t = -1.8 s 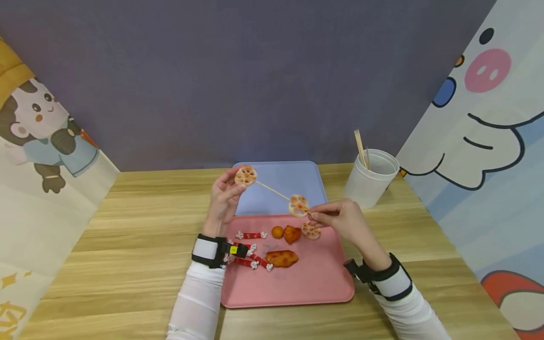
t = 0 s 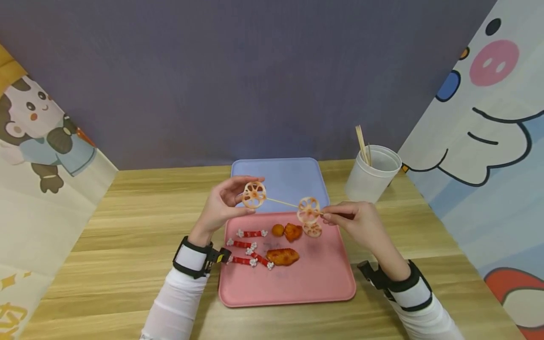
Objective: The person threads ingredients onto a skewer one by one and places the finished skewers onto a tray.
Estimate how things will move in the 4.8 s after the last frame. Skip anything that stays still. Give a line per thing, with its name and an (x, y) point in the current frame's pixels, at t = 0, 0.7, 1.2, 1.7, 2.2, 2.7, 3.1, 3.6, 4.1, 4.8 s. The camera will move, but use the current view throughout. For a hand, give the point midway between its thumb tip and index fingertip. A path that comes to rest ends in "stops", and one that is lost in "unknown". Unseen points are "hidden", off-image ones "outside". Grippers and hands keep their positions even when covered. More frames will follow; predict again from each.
wooden skewer: (292, 205) (293, 203) (292, 203) (290, 204) (291, 203) (290, 201) (289, 202) (287, 200) (282, 200) (278, 204)
lotus root slice: (254, 195) (253, 197) (252, 198) (254, 199) (251, 199) (254, 198) (252, 199) (248, 193) (247, 183) (249, 181)
lotus root slice: (309, 210) (310, 205) (308, 205) (306, 206) (308, 204) (305, 203) (306, 203) (303, 203) (294, 208) (290, 214)
left hand: (256, 196) (254, 199) (254, 200) (256, 203) (252, 201) (255, 203) (254, 203) (248, 197) (245, 185) (247, 183)
right hand: (326, 216) (328, 209) (326, 206) (323, 207) (326, 205) (323, 206) (325, 205) (322, 208) (311, 219) (304, 228)

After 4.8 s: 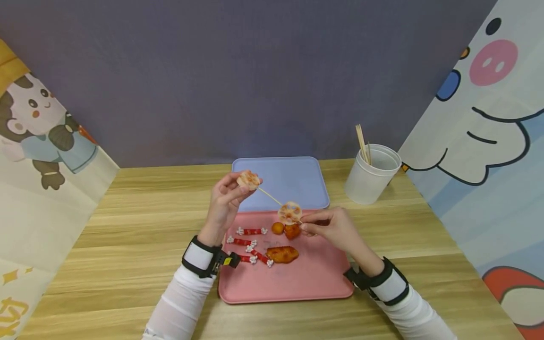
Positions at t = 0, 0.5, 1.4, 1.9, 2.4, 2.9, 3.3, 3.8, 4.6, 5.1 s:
lotus root slice: (249, 178) (245, 183) (241, 187) (244, 189) (246, 188) (247, 190) (249, 190) (248, 189) (247, 192) (251, 191)
lotus root slice: (290, 212) (291, 213) (293, 214) (293, 213) (295, 210) stops
left hand: (247, 181) (246, 183) (241, 188) (245, 190) (246, 188) (246, 192) (249, 193) stops
right hand: (304, 226) (304, 224) (308, 221) (309, 219) (313, 216) stops

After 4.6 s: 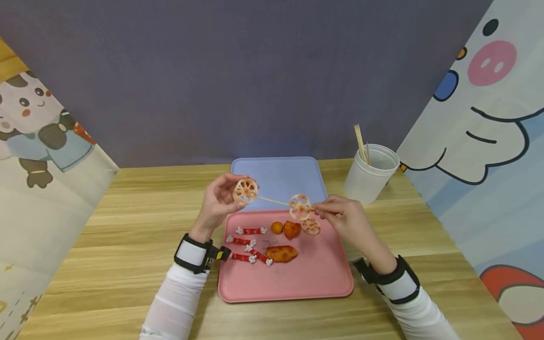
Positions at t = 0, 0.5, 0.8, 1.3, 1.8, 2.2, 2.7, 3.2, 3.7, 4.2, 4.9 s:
lotus root slice: (246, 191) (250, 190) (248, 188) (248, 189) (245, 187) (241, 184) (232, 181) (231, 178) (232, 178) (236, 179) (240, 182)
left hand: (245, 193) (249, 193) (248, 191) (248, 192) (244, 188) (240, 187) (232, 181) (231, 179) (231, 178) (236, 180) (240, 182)

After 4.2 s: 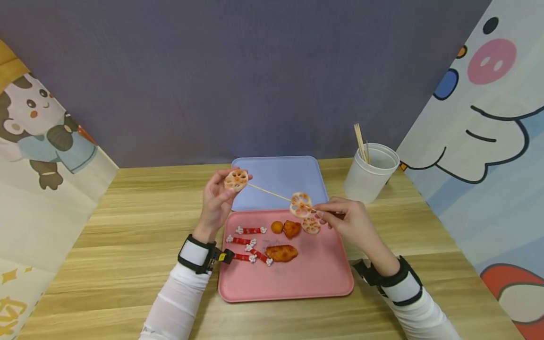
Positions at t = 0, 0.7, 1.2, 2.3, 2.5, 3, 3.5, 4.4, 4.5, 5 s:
wooden skewer: (284, 197) (284, 199) (281, 198) (278, 200) (278, 200) (278, 201) (280, 203) (281, 208) (282, 209) (285, 212)
lotus root slice: (236, 179) (240, 183) (241, 183) (244, 186) (244, 185) (244, 186) (246, 189) (236, 192) (235, 195) (233, 200)
lotus root slice: (301, 204) (300, 205) (296, 204) (292, 206) (291, 206) (292, 209) (294, 208) (298, 215) (299, 215) (304, 216)
left hand: (236, 180) (240, 182) (241, 184) (242, 187) (242, 188) (242, 188) (244, 191) (235, 195) (236, 197) (232, 203)
right hand: (319, 212) (319, 213) (315, 211) (308, 215) (310, 215) (310, 217) (311, 216) (320, 223) (323, 222) (327, 217)

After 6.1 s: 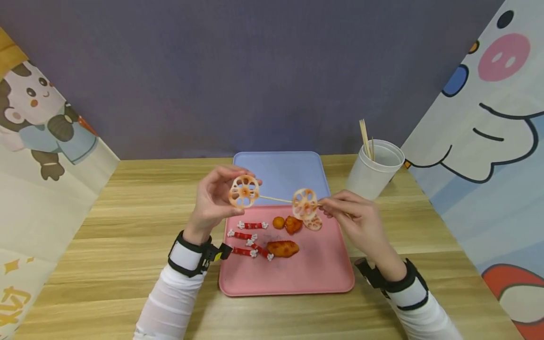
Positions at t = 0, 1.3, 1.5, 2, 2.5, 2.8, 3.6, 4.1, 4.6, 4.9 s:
wooden skewer: (287, 201) (278, 189) (277, 189) (279, 192) (304, 189) (318, 192) (333, 191) stops
lotus root slice: (244, 192) (244, 168) (248, 170) (251, 172) (254, 185) (286, 209) (318, 245) (316, 251) stops
lotus root slice: (304, 204) (290, 200) (289, 199) (291, 201) (317, 198) (330, 201) (345, 200) stops
left hand: (242, 192) (244, 166) (248, 168) (251, 173) (257, 184) (295, 211) (324, 248) (322, 236) (319, 228) (318, 227)
right hand: (327, 206) (307, 211) (307, 209) (308, 210) (334, 210) (347, 211) (363, 210) stops

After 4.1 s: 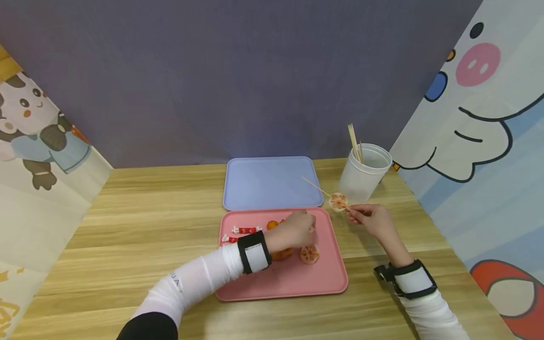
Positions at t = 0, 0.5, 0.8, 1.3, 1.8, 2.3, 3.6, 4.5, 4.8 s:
wooden skewer: (326, 194) (329, 194) (329, 194) (330, 194) (325, 187) (314, 182) (301, 185) stops
lotus root slice: (308, 224) (311, 225) (312, 226) (311, 226) (293, 209) (263, 185) (250, 161) (255, 162) (255, 162)
lotus root slice: (338, 202) (341, 202) (341, 202) (341, 202) (338, 195) (329, 189) (318, 193) stops
left hand: (315, 238) (312, 230) (311, 229) (312, 228) (300, 212) (266, 185) (248, 159) (254, 160) (254, 161)
right hand: (355, 210) (358, 211) (358, 211) (358, 211) (357, 205) (347, 198) (338, 202) stops

